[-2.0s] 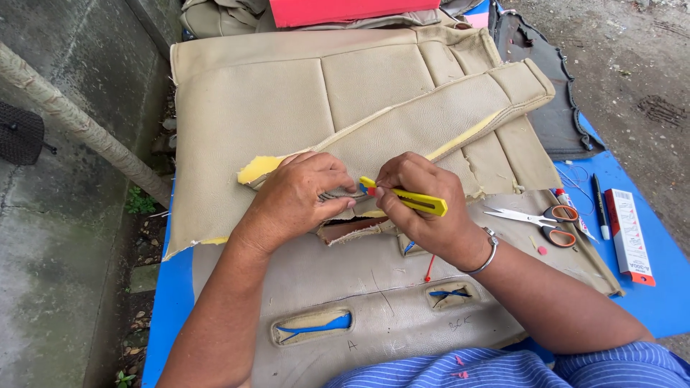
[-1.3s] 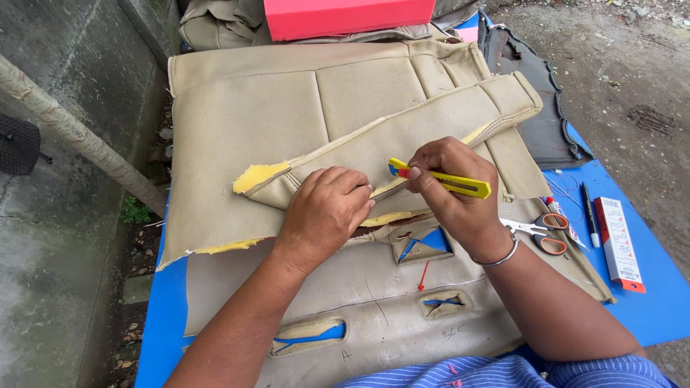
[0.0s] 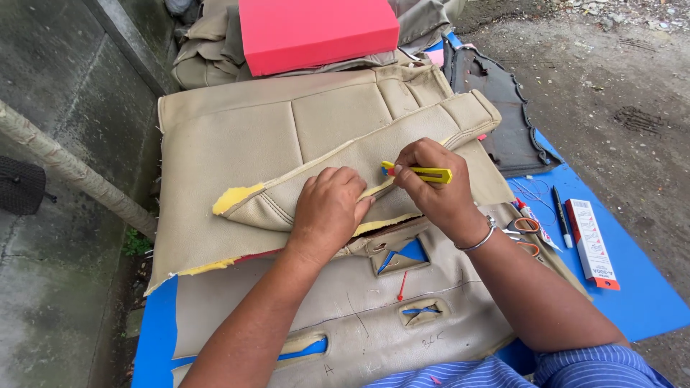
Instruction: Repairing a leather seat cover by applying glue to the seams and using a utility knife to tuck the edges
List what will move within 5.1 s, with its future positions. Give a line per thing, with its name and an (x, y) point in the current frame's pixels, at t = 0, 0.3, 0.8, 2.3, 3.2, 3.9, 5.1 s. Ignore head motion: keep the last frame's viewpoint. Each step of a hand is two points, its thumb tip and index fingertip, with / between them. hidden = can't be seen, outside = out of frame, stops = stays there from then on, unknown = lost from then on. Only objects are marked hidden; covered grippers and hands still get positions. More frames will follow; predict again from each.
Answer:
yellow utility knife: (417, 172) (414, 183) (434, 166) (458, 150) (436, 167) (445, 162) (459, 148)
long narrow beige leather panel: (364, 164) (364, 160) (364, 162) (362, 163) (345, 167) (334, 173) (332, 173)
left hand: (369, 202)/(363, 189) (367, 201)/(365, 193) (368, 199)/(366, 190) (398, 188)/(398, 174) (388, 185)/(389, 176) (390, 184)/(391, 164) (389, 187)/(389, 175)
right hand: (396, 164)/(402, 172) (395, 175)/(401, 181) (415, 159)/(421, 165) (439, 145)/(441, 152) (413, 159)/(420, 165) (422, 153)/(426, 161) (442, 142)/(449, 147)

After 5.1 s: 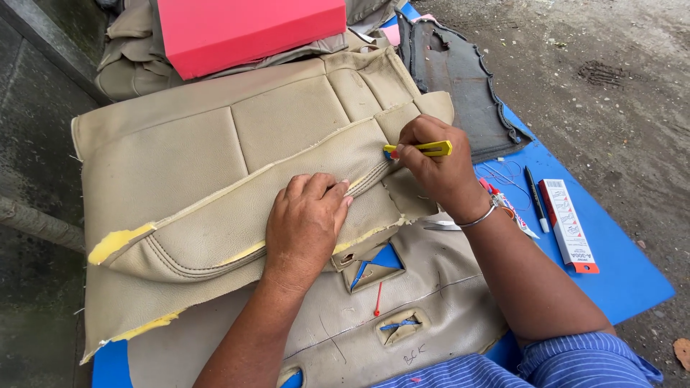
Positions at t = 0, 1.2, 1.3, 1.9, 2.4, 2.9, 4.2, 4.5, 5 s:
yellow utility knife: (418, 150) (411, 158) (395, 179) (390, 183) (419, 148) (394, 171) (424, 145) (423, 148) (394, 176)
long narrow beige leather panel: (280, 194) (294, 182) (291, 182) (293, 183) (293, 182) (294, 181) (294, 183) (297, 184) (305, 171)
left hand: (347, 202)/(346, 187) (342, 198)/(341, 190) (341, 198)/(341, 190) (343, 198)/(341, 191) (345, 201)/(354, 168) (352, 203)/(358, 177) (354, 202)/(360, 178) (334, 210)/(336, 175) (340, 198)/(341, 187)
right hand: (399, 144)/(407, 150) (388, 150)/(394, 157) (369, 170)/(375, 178) (363, 177)/(370, 181) (400, 139)/(404, 146) (372, 172)/(377, 166) (401, 143)/(404, 145) (404, 141)/(405, 143) (371, 173)/(375, 174)

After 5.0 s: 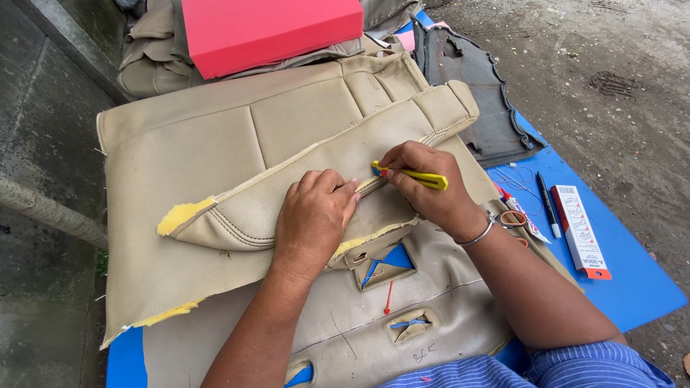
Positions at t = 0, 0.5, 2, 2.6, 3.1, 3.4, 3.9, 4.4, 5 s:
yellow utility knife: (411, 176) (423, 163) (407, 185) (423, 163) (429, 161) (437, 159) (430, 158) (414, 174) (429, 158)
long narrow beige leather panel: (323, 169) (322, 171) (350, 153) (351, 154) (352, 156) (352, 153) (362, 146) stops
left hand: (357, 196)/(357, 186) (355, 196)/(355, 186) (350, 201)/(350, 187) (349, 202)/(350, 192) (351, 206)/(355, 193) (351, 205)/(355, 193) (343, 206)/(345, 193) (347, 208)/(345, 201) (351, 206)/(345, 197)
right hand: (388, 172)/(392, 174) (400, 160)/(405, 162) (379, 177)/(385, 182) (403, 162)/(403, 166) (406, 159)/(407, 163) (410, 155)/(416, 158) (408, 153)/(413, 155) (392, 169)/(397, 174) (408, 156)/(408, 158)

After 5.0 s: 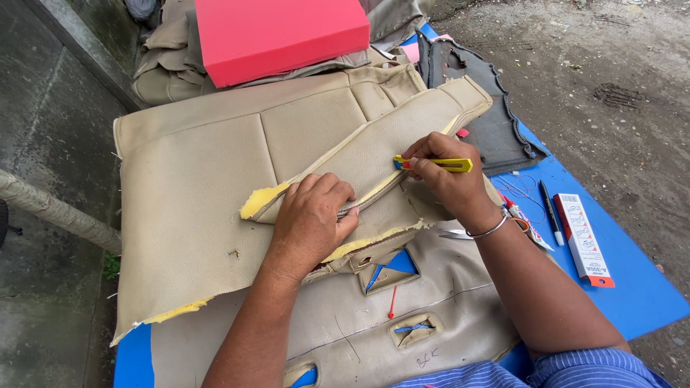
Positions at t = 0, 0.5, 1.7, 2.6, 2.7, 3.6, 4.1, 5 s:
yellow utility knife: (433, 164) (405, 198) (429, 171) (422, 183) (439, 167) (437, 173) (445, 167) (440, 172)
long narrow beige leather panel: (369, 153) (371, 153) (363, 164) (352, 171) (349, 173) (328, 184) (326, 185) (308, 197)
left hand: (357, 210)/(351, 201) (369, 207)/(368, 197) (367, 207)/(365, 200) (374, 208)/(372, 197) (373, 209)/(371, 196) (369, 205)/(365, 200) (368, 204)/(364, 201) (381, 206)/(378, 197)
right hand: (412, 162)/(413, 164) (381, 190)/(386, 195) (408, 169)/(414, 175) (401, 180)/(407, 185) (417, 164)/(424, 170) (417, 168)/(423, 171) (430, 162)/(433, 165) (421, 163)/(424, 168)

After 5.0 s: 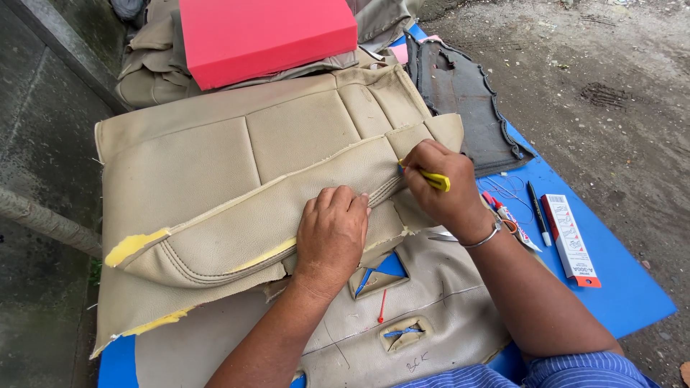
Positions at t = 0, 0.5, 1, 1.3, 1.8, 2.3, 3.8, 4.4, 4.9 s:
yellow utility knife: (426, 176) (421, 172) (425, 168) (397, 205) (396, 199) (415, 184) (411, 194) (420, 170) (404, 193)
long narrow beige leather panel: (293, 203) (290, 204) (310, 187) (311, 185) (310, 188) (310, 190) (340, 169) (348, 162) (351, 162)
left hand: (367, 211)/(364, 202) (367, 210)/(364, 200) (347, 210)/(340, 191) (352, 206)/(352, 201) (350, 207)/(349, 204) (352, 205)/(350, 200) (346, 213)/(352, 203) (331, 220)/(332, 205) (335, 216)/(335, 208)
right hand: (407, 168)/(410, 172) (403, 166)/(406, 169) (407, 160)/(412, 163) (369, 199)/(375, 205) (372, 197)/(378, 200) (389, 178)/(394, 182) (383, 187)/(387, 192) (406, 161)/(409, 163) (382, 184)/(384, 187)

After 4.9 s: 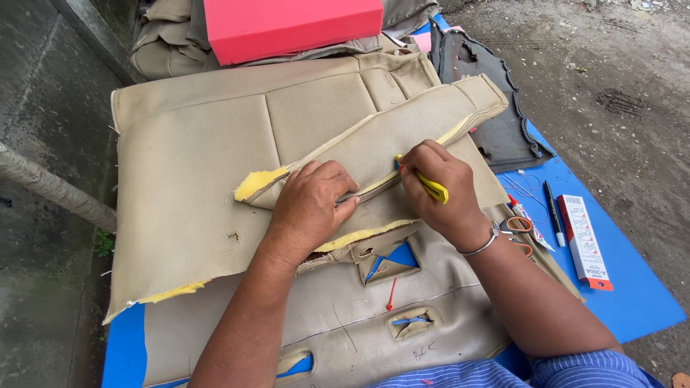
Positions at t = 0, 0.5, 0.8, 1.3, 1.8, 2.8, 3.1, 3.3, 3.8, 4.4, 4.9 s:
yellow utility knife: (424, 181) (452, 151) (415, 190) (430, 168) (465, 163) (397, 331) stops
long narrow beige leather panel: (374, 145) (374, 147) (375, 148) (378, 146) (372, 148) (370, 149) (369, 149) (368, 149) (365, 149) stops
glue tube with red nozzle: (529, 222) (529, 222) (529, 222) (529, 222) (529, 222) (529, 222) (529, 222) (534, 220) (541, 190) (338, 219) (327, 221)
left hand: (354, 199)/(355, 192) (354, 200)/(354, 193) (360, 205)/(358, 186) (361, 199)/(357, 184) (341, 186)/(336, 188) (335, 198)/(332, 196) (335, 198)/(333, 194) (333, 201)/(331, 195) (319, 193)/(320, 198) stops
right hand: (406, 169)/(408, 173) (438, 143)/(440, 147) (396, 181)/(400, 183) (416, 158)/(421, 159) (444, 148)/(451, 152) (445, 254)/(445, 238) (530, 208)/(545, 215) (519, 210)/(531, 217) (532, 191)/(542, 183) (359, 220)/(350, 211) (356, 228)/(346, 215)

